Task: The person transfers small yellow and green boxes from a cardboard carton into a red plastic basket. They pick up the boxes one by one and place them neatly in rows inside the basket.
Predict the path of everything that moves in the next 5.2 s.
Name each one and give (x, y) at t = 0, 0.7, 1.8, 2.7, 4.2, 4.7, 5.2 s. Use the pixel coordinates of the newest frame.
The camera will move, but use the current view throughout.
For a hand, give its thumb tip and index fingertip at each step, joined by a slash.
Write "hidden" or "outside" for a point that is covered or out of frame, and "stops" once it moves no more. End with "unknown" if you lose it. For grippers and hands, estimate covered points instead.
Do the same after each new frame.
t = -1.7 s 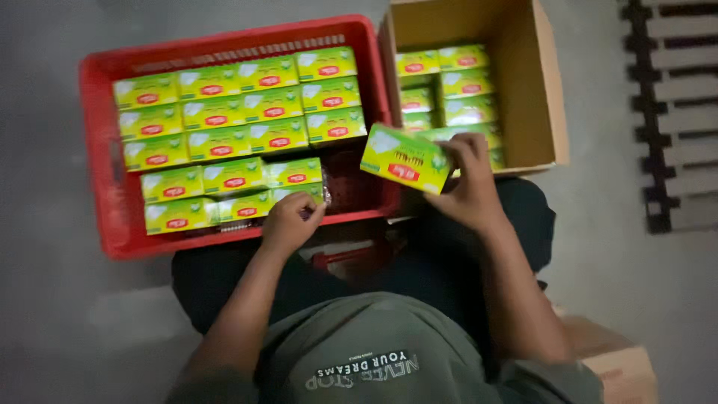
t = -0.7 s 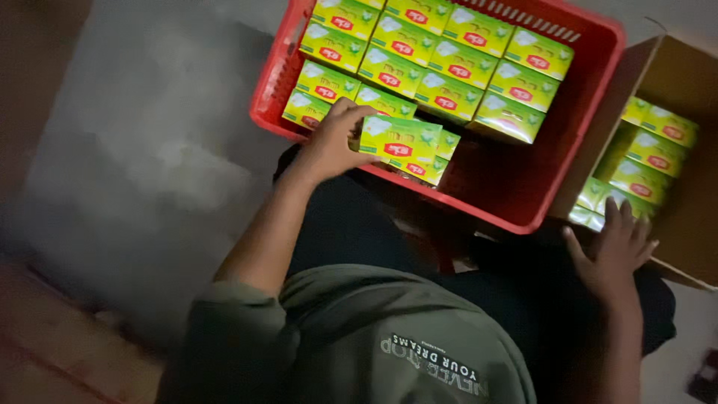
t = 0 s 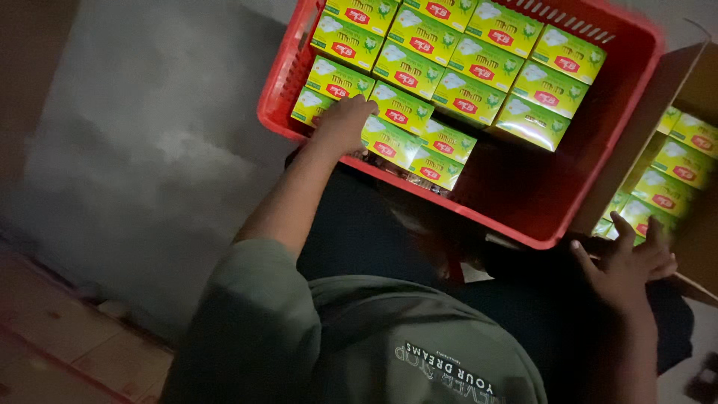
yellow-green tea box: (620, 206) (620, 206) (620, 206) (620, 206) (602, 184) (670, 191) (640, 245)
left hand: (362, 152)/(375, 114) (330, 136)/(347, 94) (334, 125)/(344, 90) (428, 168)/(424, 170) (491, 193)/(486, 199) (501, 198)/(489, 204) (520, 222)/(541, 194)
right hand: (573, 250)/(614, 217) (410, 168)/(410, 128) (384, 147)/(389, 115) (620, 244)/(619, 239) (605, 199)/(615, 169) (667, 224)/(699, 190) (631, 285)/(694, 251)

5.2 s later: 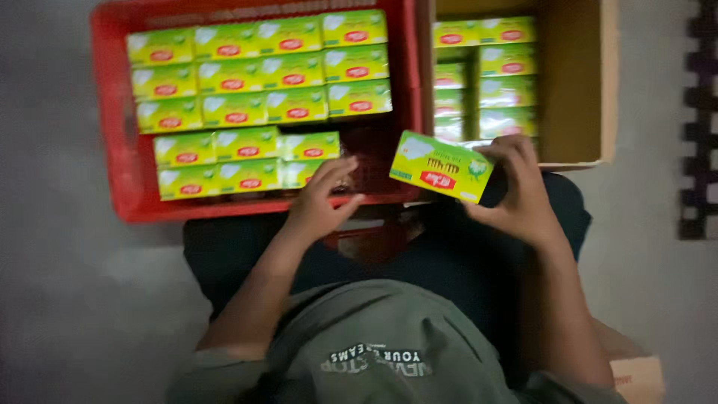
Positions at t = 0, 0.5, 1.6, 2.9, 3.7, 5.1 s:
yellow-green tea box: (441, 167) (348, 204) (309, 148) stops
left hand: (360, 194)/(358, 165) (329, 229)/(322, 182) (299, 169)/(285, 134) (245, 190)/(241, 150) (252, 179)/(243, 152) (326, 170)/(324, 185)
right hand: (462, 200)/(480, 150) (383, 231)/(374, 175) (436, 207)/(458, 150) (433, 203)/(459, 150) (435, 200)/(462, 151) (461, 176)/(444, 139)

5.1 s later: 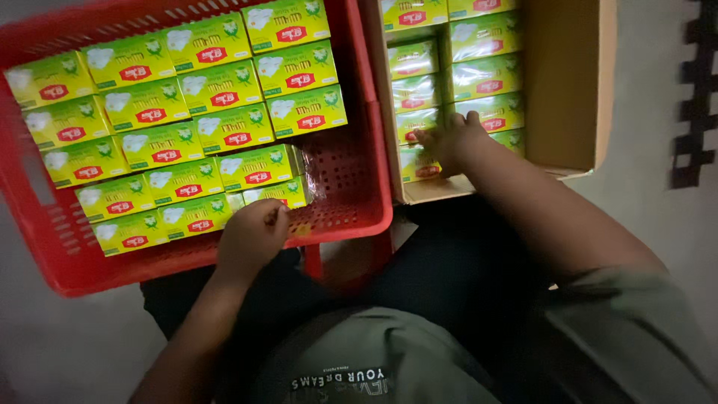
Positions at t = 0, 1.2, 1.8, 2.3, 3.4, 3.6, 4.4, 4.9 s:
yellow-green tea box: (422, 163) (421, 147) (466, 119) (361, 268) (259, 225) (264, 219) (266, 203) (257, 205)
left hand: (281, 206)/(282, 224) (280, 204)/(282, 222) (284, 210)/(280, 227) (300, 262)/(278, 214) (258, 242)/(244, 196) (259, 238)/(245, 193) (212, 238)/(201, 198) (211, 237)/(203, 197)
right hand: (440, 177)/(418, 133) (434, 157)/(419, 121) (483, 147)/(494, 91) (413, 261)/(405, 215) (390, 244)/(398, 188) (388, 240)/(400, 185) (295, 206)/(287, 156) (281, 196)/(280, 177)

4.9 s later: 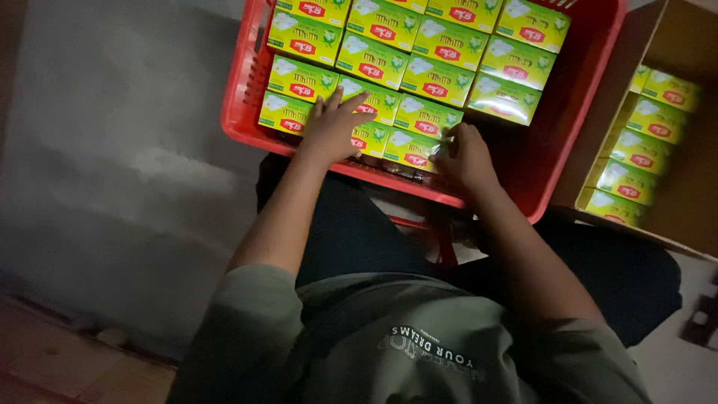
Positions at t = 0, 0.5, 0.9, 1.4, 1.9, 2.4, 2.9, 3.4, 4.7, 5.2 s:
yellow-green tea box: (639, 80) (639, 80) (639, 80) (639, 80) (639, 80) (639, 80) (639, 80) (639, 80) (639, 80) (620, 69)
left hand: (356, 156)/(373, 119) (358, 156)/(372, 119) (357, 155)/(372, 120) (357, 154)/(371, 119) (358, 158)/(370, 121) (369, 159)/(373, 119) (304, 133)/(318, 84) (322, 139)/(325, 101) (460, 164)/(447, 170) (451, 157)/(434, 167)
right hand: (439, 153)/(447, 138) (419, 168)/(421, 126) (417, 167)/(419, 130) (423, 157)/(425, 131) (417, 165)/(417, 134) (424, 152)/(420, 130) (415, 160)/(419, 122) (417, 158)/(418, 129) (650, 133)/(664, 109) (600, 112)/(605, 82)

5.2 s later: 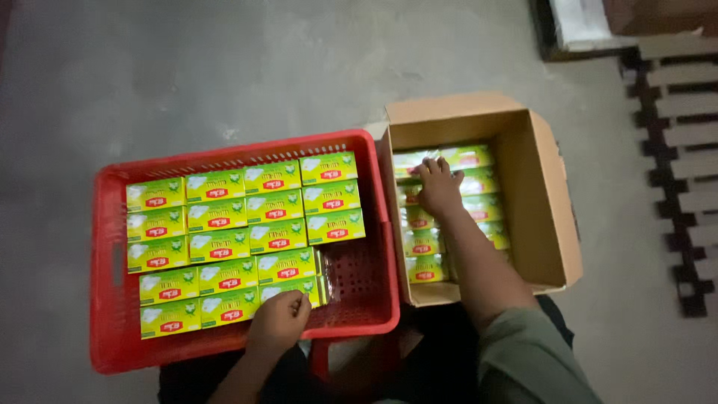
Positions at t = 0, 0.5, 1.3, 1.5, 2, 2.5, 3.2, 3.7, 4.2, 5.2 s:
yellow-green tea box: (416, 164) (417, 171) (422, 243) (369, 308) (248, 351) (132, 228) (130, 194) (132, 182) (130, 184) (130, 193)
left hand: (307, 299)/(293, 317) (305, 302)/(292, 318) (312, 307)/(307, 313) (310, 335)/(305, 305) (228, 375)/(223, 331) (124, 254)/(95, 216) (163, 212)/(127, 191) (165, 198)/(131, 179) (162, 200)/(129, 180) (257, 313)/(261, 304)
right hand: (426, 195)/(415, 174) (426, 188)/(424, 160) (442, 269)/(449, 229) (398, 328)/(390, 284) (293, 366)/(274, 319) (378, 330)/(370, 277) (383, 327)/(374, 280) (379, 328)/(369, 287) (378, 328)/(366, 283) (366, 331)/(360, 290)

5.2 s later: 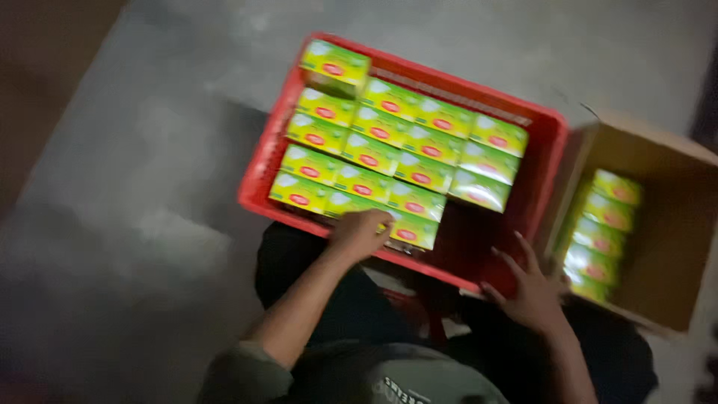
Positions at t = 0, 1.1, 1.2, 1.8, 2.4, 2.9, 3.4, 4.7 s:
yellow-green tea box: hidden (588, 263) (583, 263) (583, 263) (603, 239) (631, 268) (527, 288) (320, 102)
left hand: (391, 226)/(391, 221) (390, 220)/(386, 229) (384, 221)/(380, 228) (379, 219)/(378, 227) (378, 219)/(377, 227) (388, 225)/(384, 227) (475, 304)/(495, 244) (308, 118)/(318, 95)
right hand: (483, 287)/(492, 251) (582, 269)/(588, 246) (579, 270)/(584, 246) (575, 273)/(581, 245) (598, 264)/(617, 229) (616, 294)/(680, 264) (528, 317)/(567, 274) (494, 301)/(503, 255)

